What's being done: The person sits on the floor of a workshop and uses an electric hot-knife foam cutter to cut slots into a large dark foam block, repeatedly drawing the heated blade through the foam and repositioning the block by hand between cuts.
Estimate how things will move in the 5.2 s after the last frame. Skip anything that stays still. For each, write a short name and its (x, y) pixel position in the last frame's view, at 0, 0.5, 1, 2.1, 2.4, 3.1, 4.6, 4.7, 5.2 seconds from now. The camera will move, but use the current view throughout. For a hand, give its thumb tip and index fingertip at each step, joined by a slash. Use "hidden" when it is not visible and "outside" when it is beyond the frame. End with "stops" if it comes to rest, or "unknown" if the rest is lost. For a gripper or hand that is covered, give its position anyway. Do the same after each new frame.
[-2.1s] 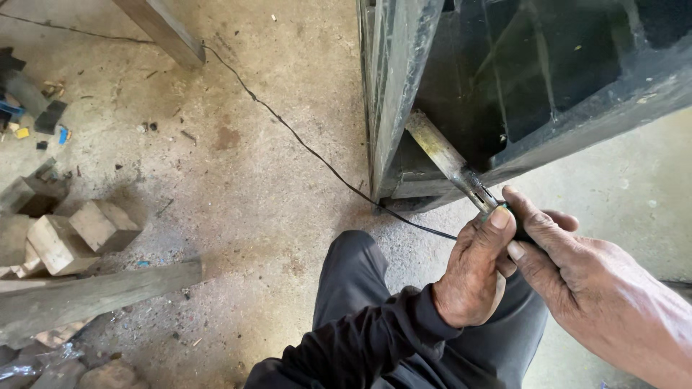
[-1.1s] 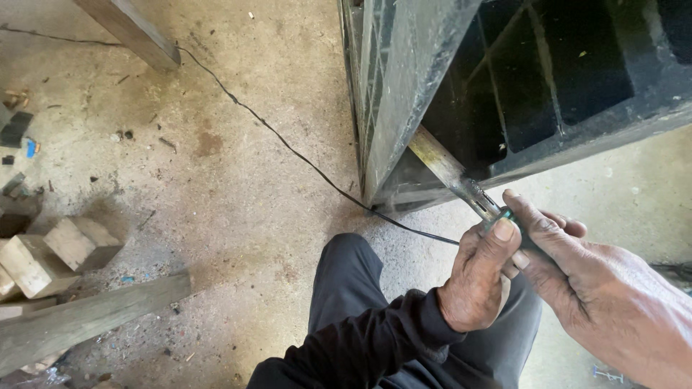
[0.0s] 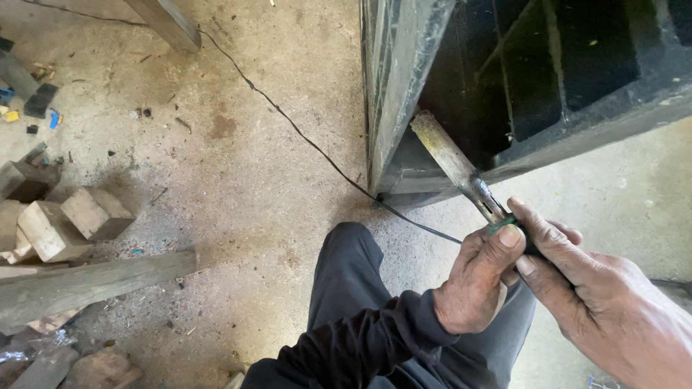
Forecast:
electric hot knife with green handle: (495, 215) (498, 213) (500, 216) (508, 220) (501, 227) (515, 234) (496, 238) (494, 238) (508, 246)
left hand: (512, 226)/(556, 242) (507, 221)/(559, 240) (504, 225)/(558, 243) (524, 241)/(543, 264) (517, 247)/(547, 262) (522, 248)/(560, 261) (491, 257)/(541, 268) (485, 259)/(542, 265) (521, 268)/(541, 300)
right hand: (531, 272)/(529, 211) (524, 266)/(528, 200) (525, 271)/(528, 205) (530, 269)/(537, 217) (531, 280)/(534, 227) (526, 279)/(533, 220) (504, 290)/(512, 226) (506, 294)/(513, 225) (530, 298)/(537, 246)

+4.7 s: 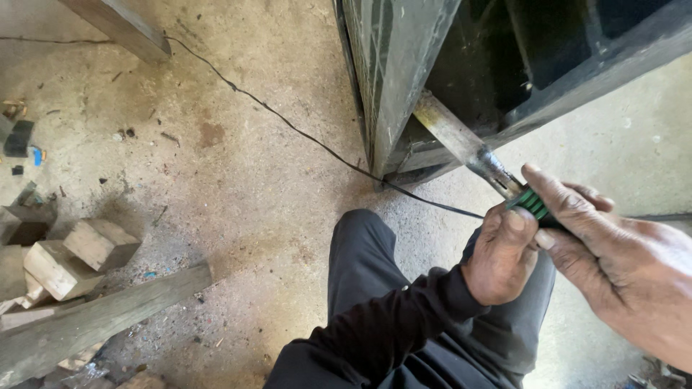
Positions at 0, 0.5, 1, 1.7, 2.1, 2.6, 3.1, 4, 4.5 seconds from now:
electric hot knife with green handle: (517, 194) (532, 200) (526, 202) (528, 212) (512, 215) (528, 201) (512, 216) (490, 225) (492, 219)
black power cord: (302, 132) (302, 132) (302, 132) (302, 132) (302, 132) (325, 196) (320, 217) (321, 179) (323, 131)
left hand: (514, 216)/(571, 214) (553, 219)/(575, 249) (545, 216)/(591, 224) (505, 217)/(582, 234) (506, 241)/(558, 232) (411, 239)/(412, 244) (380, 233)/(380, 226) unknown
right hand: (537, 248)/(534, 179) (560, 250)/(559, 196) (551, 249)/(546, 184) (541, 314)/(614, 269) (569, 339)/(605, 336) (553, 267)/(560, 259) (541, 333)/(574, 334) (523, 330)/(539, 325) (520, 309)/(534, 311)

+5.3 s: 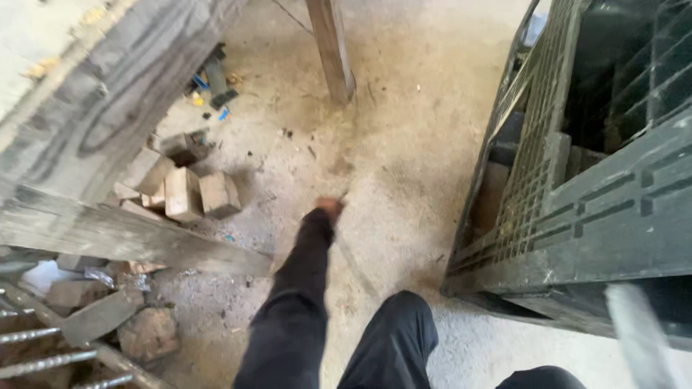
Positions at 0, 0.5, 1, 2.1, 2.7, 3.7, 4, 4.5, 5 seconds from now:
black power cord: (348, 254) (421, 82) (285, 262) (330, 309) stops
left hand: (355, 198)/(349, 202) outside (44, 117)/(29, 103) outside outside outside outside outside outside

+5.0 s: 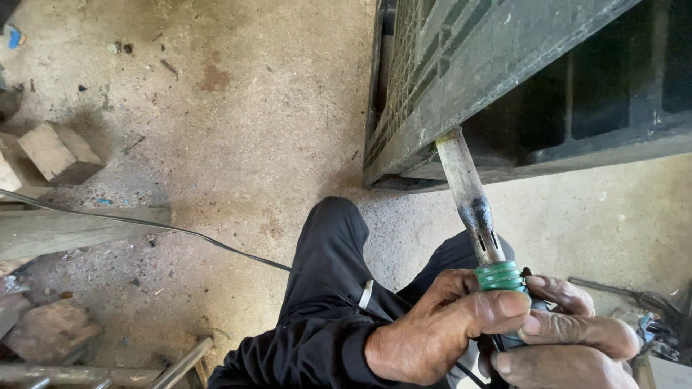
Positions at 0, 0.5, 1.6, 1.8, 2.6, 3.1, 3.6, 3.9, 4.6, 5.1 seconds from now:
electric hot knife with green handle: (495, 268) (551, 267) (488, 298) (491, 301) (489, 302) (490, 293) (503, 283) (500, 291) (513, 285) (526, 308)
left hand: (506, 301)/(536, 303) (581, 311)/(591, 322) (489, 332)/(507, 315) (496, 341)/(504, 320) (502, 324)/(490, 345) (521, 320)/(494, 354) (521, 321)/(501, 343) (438, 258)/(440, 233) (421, 188)/(384, 136) (355, 373)/(368, 359)
right hand: (541, 316)/(531, 297) (596, 346)/(613, 338) (524, 349)/(511, 322) (526, 350)/(513, 323) (533, 351)/(523, 331) (565, 328)/(591, 293) (531, 363)/(548, 304) (521, 360)/(538, 298) (535, 339)/(540, 287) (552, 363)/(554, 317)

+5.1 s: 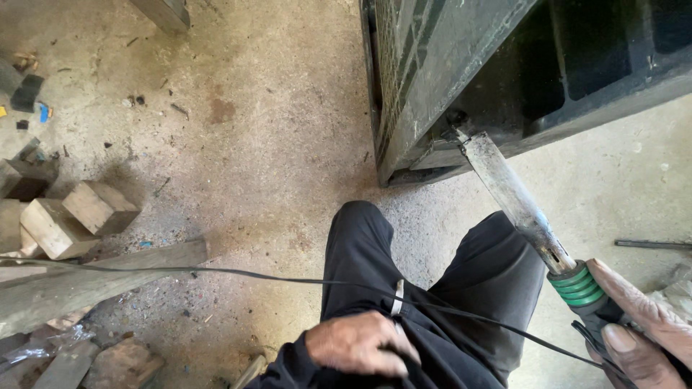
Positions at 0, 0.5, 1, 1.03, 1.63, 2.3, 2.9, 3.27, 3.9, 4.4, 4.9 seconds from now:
electric hot knife with green handle: (568, 274) (561, 272) (533, 285) (532, 287) (512, 290) (523, 290) (531, 294) (546, 298) (551, 299) (516, 302) (519, 311)
left hand: (401, 367)/(412, 351) (415, 171)/(374, 123) (362, 148)/(355, 93) (358, 144)/(351, 83) (398, 57)/outside (518, 124)/outside (525, 130)/outside (532, 133)/outside (349, 128)/(326, 68) (490, 322)/(543, 307) (510, 333)/(551, 343)
right hand: (607, 327)/(601, 278) (595, 320)/(591, 268) (552, 330)/(557, 277) (548, 332)/(553, 278) (529, 333)/(534, 277) (537, 334)/(542, 281) (547, 338)/(551, 279) (577, 308)/(571, 265) (571, 342)/(578, 289) (536, 344)/(547, 300) (553, 355)/(560, 315)

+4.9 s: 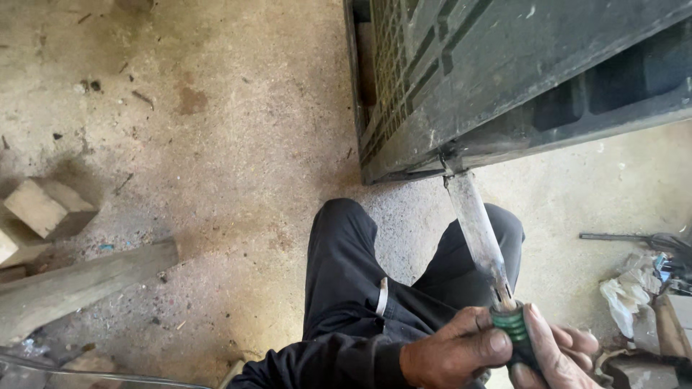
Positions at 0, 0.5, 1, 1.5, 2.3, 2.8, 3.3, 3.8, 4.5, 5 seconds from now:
electric hot knife with green handle: (506, 311) (515, 327) (521, 321) (503, 313) (489, 312) (472, 298) (463, 314) (459, 298) (444, 299) (445, 298)
left hand: (506, 337)/(541, 343) (516, 355)/(532, 365) (522, 349)/(531, 361) (506, 339)/(515, 354) (493, 335)/(500, 352) (478, 317)/(515, 326) (477, 338)/(504, 335) (469, 326)/(498, 324) (449, 316)/(477, 329) (451, 314)/(479, 322)
right hand: (531, 348)/(539, 312) (546, 369)/(540, 338) (548, 374)/(547, 329) (516, 351)/(530, 302) (499, 351)/(516, 307) (476, 337)/(494, 293) (462, 345)/(481, 309) (458, 332)/(479, 297) (442, 331)/(467, 293) (443, 328)/(468, 291)

